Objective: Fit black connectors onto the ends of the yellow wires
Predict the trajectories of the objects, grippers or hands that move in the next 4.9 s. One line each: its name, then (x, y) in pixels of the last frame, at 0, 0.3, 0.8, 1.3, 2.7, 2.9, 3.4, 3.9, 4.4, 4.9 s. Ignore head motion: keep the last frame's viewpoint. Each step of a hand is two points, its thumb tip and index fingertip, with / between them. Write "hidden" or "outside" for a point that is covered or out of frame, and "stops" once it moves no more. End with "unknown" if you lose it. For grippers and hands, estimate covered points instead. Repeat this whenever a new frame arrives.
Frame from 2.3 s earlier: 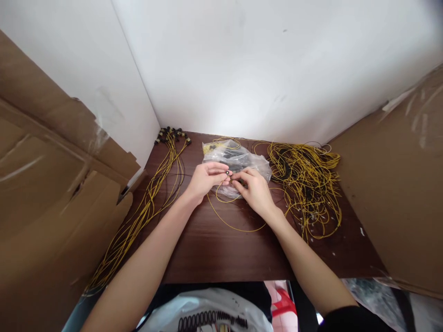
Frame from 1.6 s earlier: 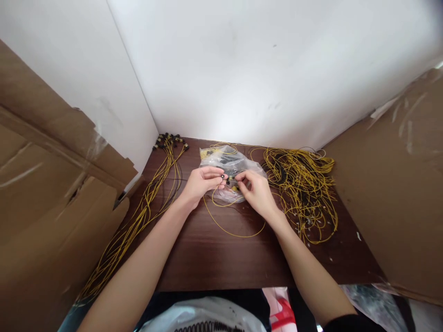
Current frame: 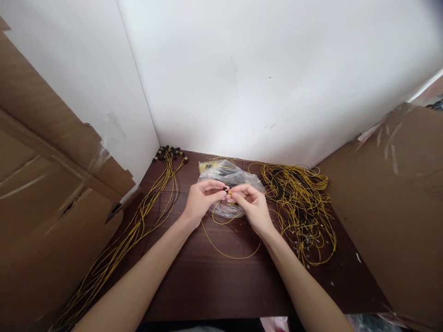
small black and yellow connector: (227, 190) (227, 190) (228, 190) (230, 191) (230, 194) (230, 196) (231, 199) (232, 195) (230, 193) (229, 192)
left hand: (229, 194)/(225, 187) (231, 195)/(227, 189) (230, 193)/(227, 189) (231, 195)/(229, 191) (229, 196)/(231, 196) (227, 197)/(231, 197) (228, 199)/(232, 200) (229, 197)/(235, 199) (229, 196)/(231, 195) (230, 196)/(228, 193)
right hand: (233, 194)/(233, 192) (231, 196)/(231, 190) (231, 195)/(232, 192) (233, 197)/(233, 195) (232, 198)/(231, 199) (232, 199)/(230, 200) (230, 202)/(230, 202) (232, 198)/(232, 197) (231, 199)/(232, 193) (231, 196)/(230, 193)

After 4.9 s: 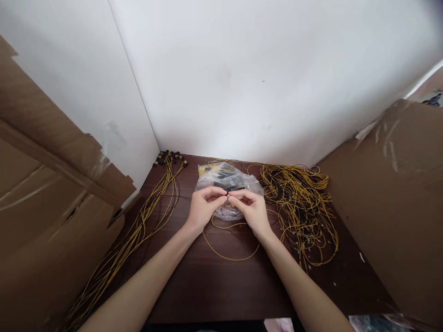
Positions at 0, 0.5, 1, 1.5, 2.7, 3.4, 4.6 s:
small black and yellow connector: (228, 195) (228, 195) (228, 196) (229, 196) (230, 192) (219, 186) (230, 196)
left hand: (229, 198)/(227, 195) (230, 199)/(225, 197) (229, 200)/(227, 198) (228, 199)/(227, 198) (231, 199)/(229, 191) (223, 190)/(222, 184) (234, 201)/(233, 195)
right hand: (229, 199)/(228, 195) (230, 199)/(228, 197) (230, 201)/(229, 203) (231, 200)/(229, 200) (233, 197)/(231, 192) (243, 199)/(236, 198) (236, 198)/(236, 197)

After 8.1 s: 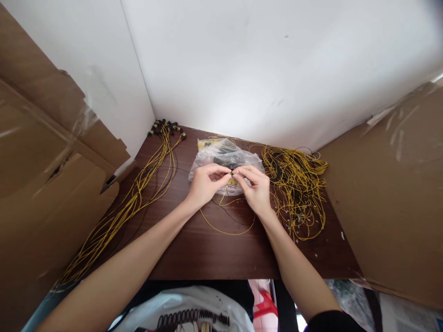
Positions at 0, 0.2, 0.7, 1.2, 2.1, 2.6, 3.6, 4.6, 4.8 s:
right hand: (236, 175)/(230, 176) (235, 175)/(230, 176) (235, 174)/(233, 169) (239, 172)/(237, 169) (236, 174)/(233, 176) (235, 174)/(233, 174) stops

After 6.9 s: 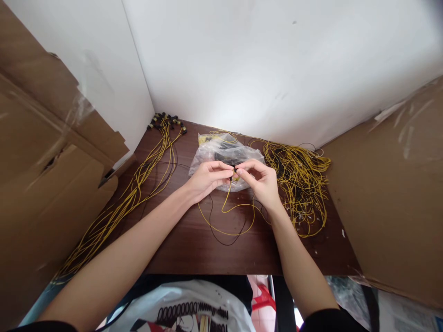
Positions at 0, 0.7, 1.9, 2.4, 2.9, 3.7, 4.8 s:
left hand: (235, 173)/(234, 171) (236, 173)/(233, 170) (236, 173)/(233, 170) (233, 174)/(227, 166) (229, 174)/(225, 168) (230, 172)/(229, 164) (231, 173)/(230, 166)

